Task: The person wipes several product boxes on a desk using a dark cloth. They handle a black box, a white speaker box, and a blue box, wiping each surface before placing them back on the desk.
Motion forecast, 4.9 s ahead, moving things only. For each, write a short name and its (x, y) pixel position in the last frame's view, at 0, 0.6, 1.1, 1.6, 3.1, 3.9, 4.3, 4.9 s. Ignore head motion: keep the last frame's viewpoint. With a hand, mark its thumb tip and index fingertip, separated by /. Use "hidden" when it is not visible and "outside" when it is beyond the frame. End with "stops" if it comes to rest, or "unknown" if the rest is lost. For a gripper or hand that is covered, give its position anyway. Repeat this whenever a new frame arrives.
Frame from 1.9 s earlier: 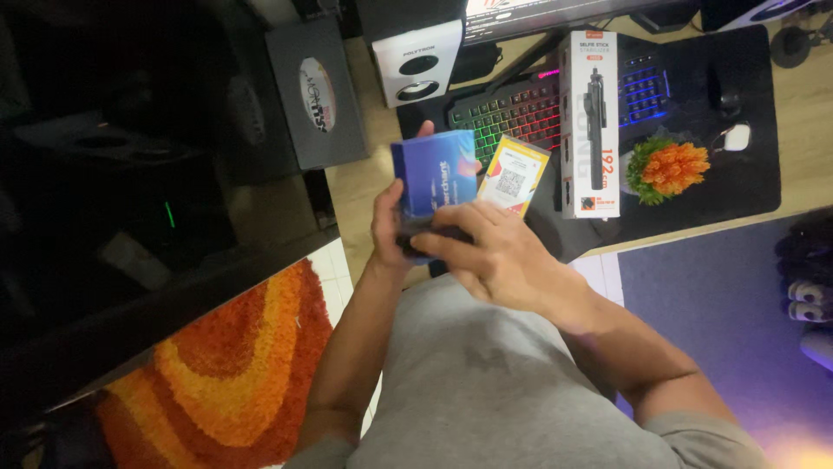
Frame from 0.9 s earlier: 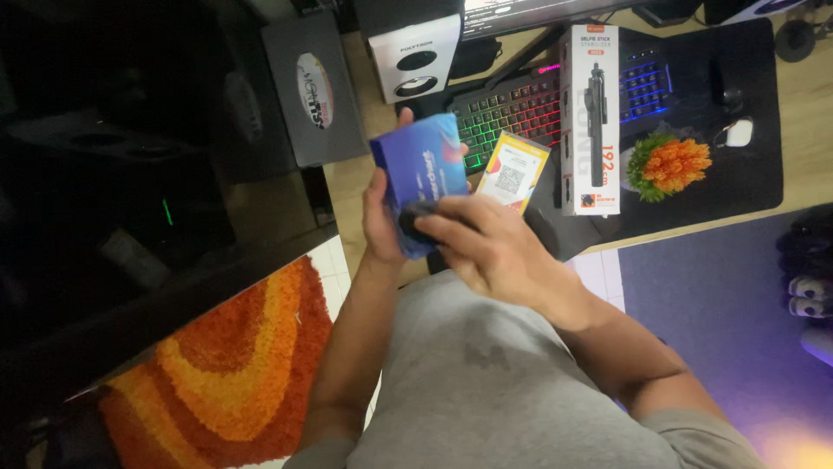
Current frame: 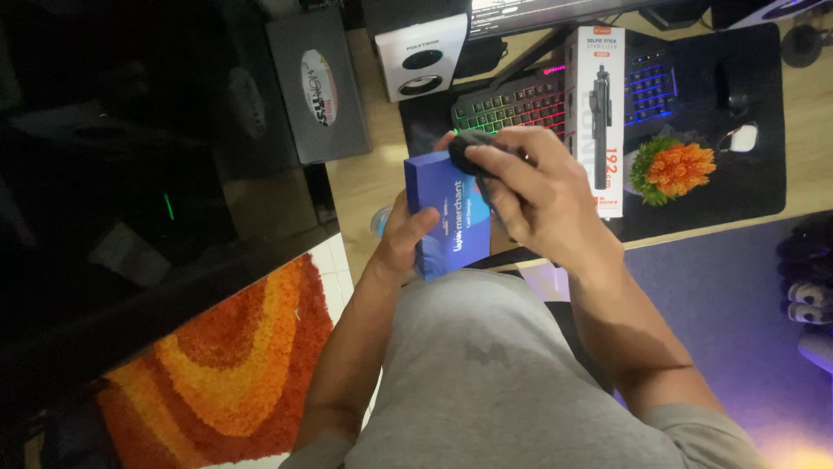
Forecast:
blue product box: (449, 214) (416, 184) (431, 203) (447, 212) (413, 185) (421, 174) (429, 191) (418, 175)
dark cloth: (471, 151) (459, 212) (476, 189) (475, 146) (468, 198) (412, 217) (458, 168) (452, 189)
left hand: (429, 210)/(449, 138) (389, 179)/(404, 107) (403, 197)/(426, 129) (409, 198)/(445, 138) (354, 169)/(398, 116) (378, 170)/(401, 123) (382, 173)/(414, 123) (370, 170)/(392, 116)
right hand: (489, 182)/(477, 150) (484, 243)/(460, 222) (505, 216)/(482, 194) (488, 179)/(478, 145) (483, 227)/(469, 201) (434, 246)/(413, 220) (469, 200)/(462, 168) (463, 218)/(453, 188)

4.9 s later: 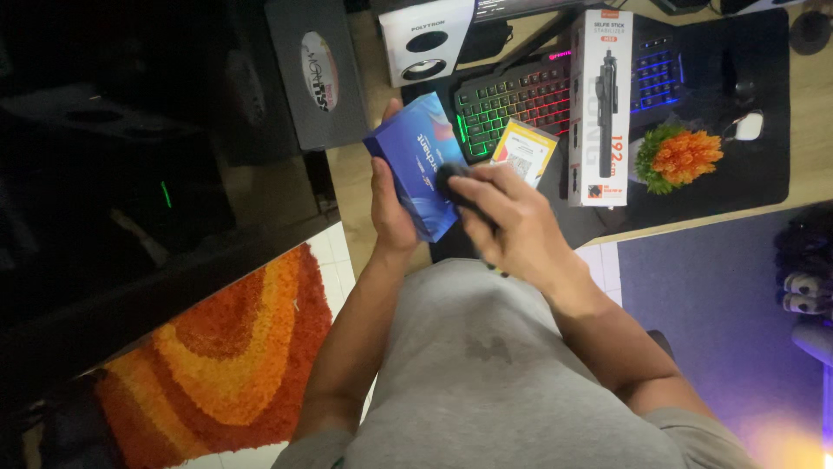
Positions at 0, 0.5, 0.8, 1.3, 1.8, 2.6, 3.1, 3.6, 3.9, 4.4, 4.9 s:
blue product box: (420, 167) (411, 163) (408, 166) (412, 170) (446, 194) (420, 162) (422, 173) (427, 167) (443, 185) (440, 196) (437, 188)
dark cloth: (454, 181) (438, 213) (470, 186) (476, 187) (484, 132) (424, 222) (468, 169) (415, 212) (416, 175) (472, 133) (465, 141)
left hand: (371, 161)/(395, 106) (353, 158)/(381, 108) (354, 158)/(386, 106) (359, 158)/(392, 109) (394, 166)/(439, 121) (364, 148)/(397, 101) (368, 154)/(407, 105) (378, 159)/(408, 113) (401, 170)/(429, 125) (395, 180)/(430, 128) (395, 176)/(427, 121)
right hand: (465, 212)/(456, 180) (452, 241)/(439, 214) (477, 216)/(471, 186) (484, 216)/(475, 189) (495, 163)/(484, 130) (446, 248)/(426, 227) (481, 197)/(470, 169) (434, 238)/(416, 212) (435, 204)/(419, 175) (481, 162)/(476, 127) (473, 177)/(467, 140)

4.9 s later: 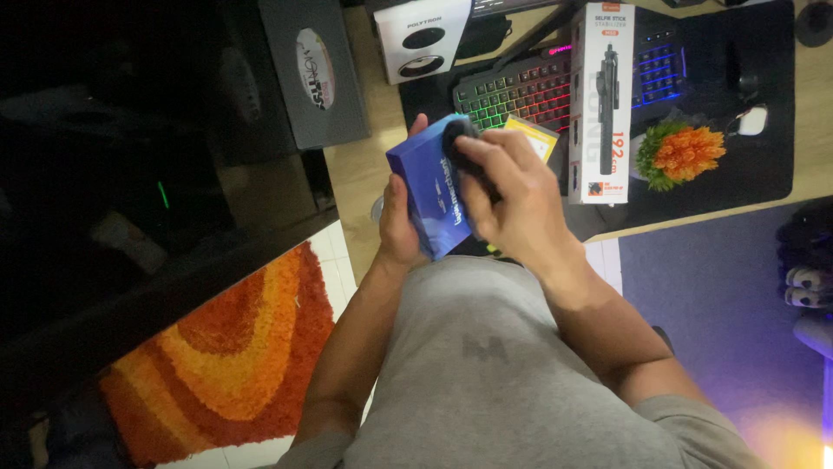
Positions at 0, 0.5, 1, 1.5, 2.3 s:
blue product box: (433, 186) (427, 172) (428, 186) (416, 171) (407, 163)
dark cloth: (461, 139) (413, 212) (471, 159) (464, 176) (435, 211)
left hand: (391, 175)/(423, 119) (377, 171)/(407, 116) (375, 172)/(416, 118) (363, 162)/(395, 106) (347, 160)/(380, 106)
right hand: (469, 175)/(464, 138) (430, 240)/(415, 213) (478, 189)/(475, 156) (468, 204)/(463, 174) (452, 238)/(437, 212)

